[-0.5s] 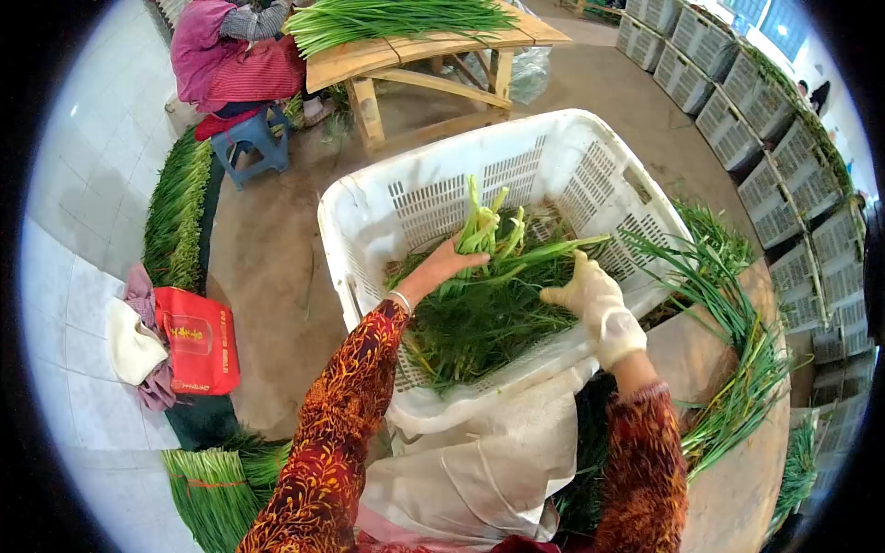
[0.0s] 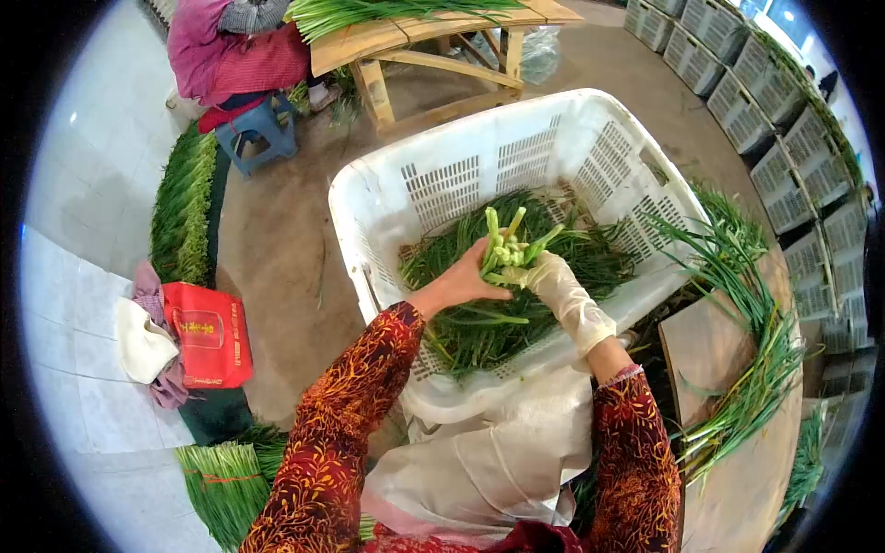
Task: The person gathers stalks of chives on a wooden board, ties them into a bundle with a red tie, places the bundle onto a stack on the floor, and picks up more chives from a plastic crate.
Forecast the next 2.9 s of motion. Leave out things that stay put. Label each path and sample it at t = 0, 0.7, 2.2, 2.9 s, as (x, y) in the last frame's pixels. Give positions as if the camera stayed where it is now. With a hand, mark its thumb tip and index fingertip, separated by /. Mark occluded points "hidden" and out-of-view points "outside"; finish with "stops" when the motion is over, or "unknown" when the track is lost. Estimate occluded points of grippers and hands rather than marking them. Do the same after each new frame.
bunch of green chives with pale stalks: (509, 265) hidden (757, 406) (763, 421)
right hand: (499, 269)/(500, 252) (794, 430)/(805, 381) (765, 391)/(754, 395) (751, 422)/(755, 409)

